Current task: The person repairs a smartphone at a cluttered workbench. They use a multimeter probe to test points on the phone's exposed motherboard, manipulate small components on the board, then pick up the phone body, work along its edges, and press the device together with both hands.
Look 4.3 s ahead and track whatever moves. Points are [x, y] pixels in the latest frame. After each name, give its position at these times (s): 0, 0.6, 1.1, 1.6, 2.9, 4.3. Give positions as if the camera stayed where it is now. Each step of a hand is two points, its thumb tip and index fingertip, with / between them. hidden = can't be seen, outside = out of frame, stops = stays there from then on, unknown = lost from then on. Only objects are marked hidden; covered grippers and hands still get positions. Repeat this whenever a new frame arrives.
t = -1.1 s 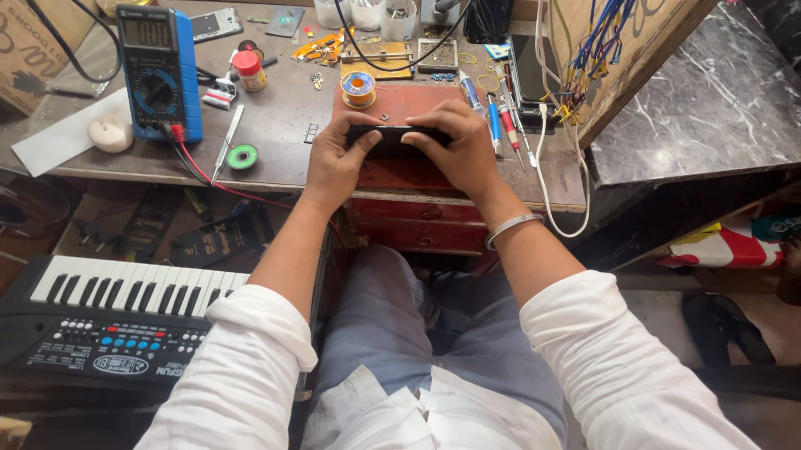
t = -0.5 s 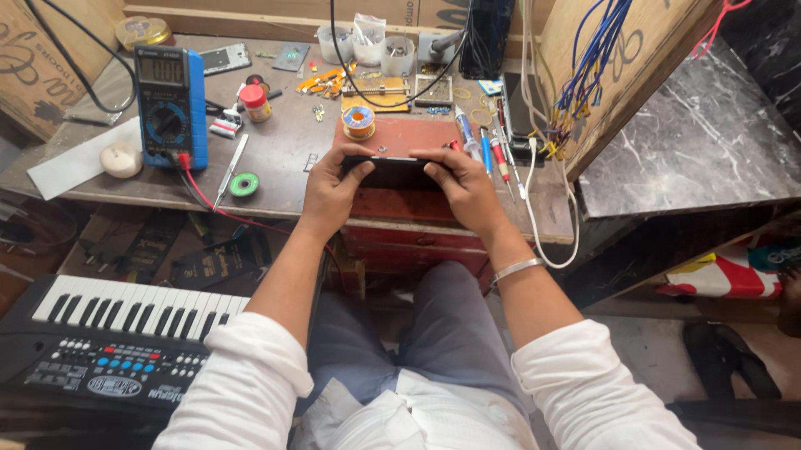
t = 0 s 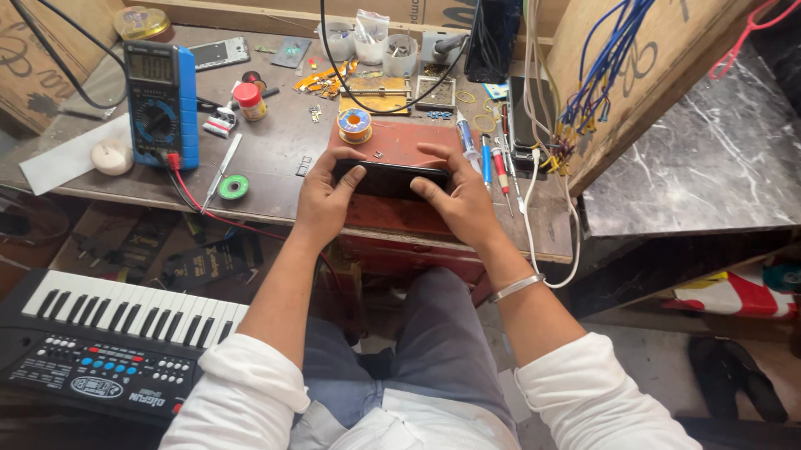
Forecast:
black smartphone: [393, 180] [413, 161] [404, 160] [398, 164] [366, 165] [379, 174]
left hand: [364, 165]/[364, 157] [390, 162]/[391, 141] [387, 152]/[386, 138] [380, 154]/[379, 145] [353, 156]/[349, 139] [372, 170]/[354, 157]
right hand: [414, 184]/[417, 154] [456, 166]/[463, 148] [424, 157]/[417, 134] [422, 154]/[416, 141] [387, 169]/[388, 143] [389, 174]/[390, 155]

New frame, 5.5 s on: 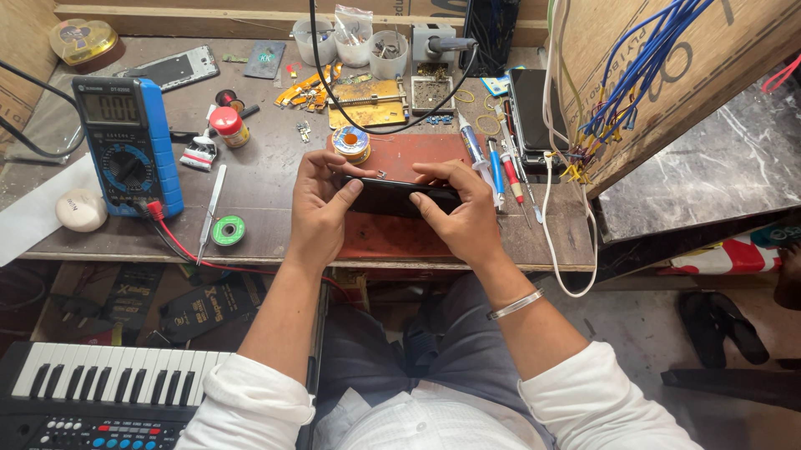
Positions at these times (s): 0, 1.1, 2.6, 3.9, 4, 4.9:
left hand: [360, 185]/[341, 164] [360, 192]/[333, 175] [374, 193]/[356, 158] [397, 202]/[392, 188] [396, 202]/[392, 187] [381, 193]/[371, 185]
right hand: [414, 199]/[416, 170] [423, 196]/[430, 166] [416, 201]/[422, 174] [408, 202]/[410, 191] [406, 202]/[409, 189] [401, 194]/[400, 182]

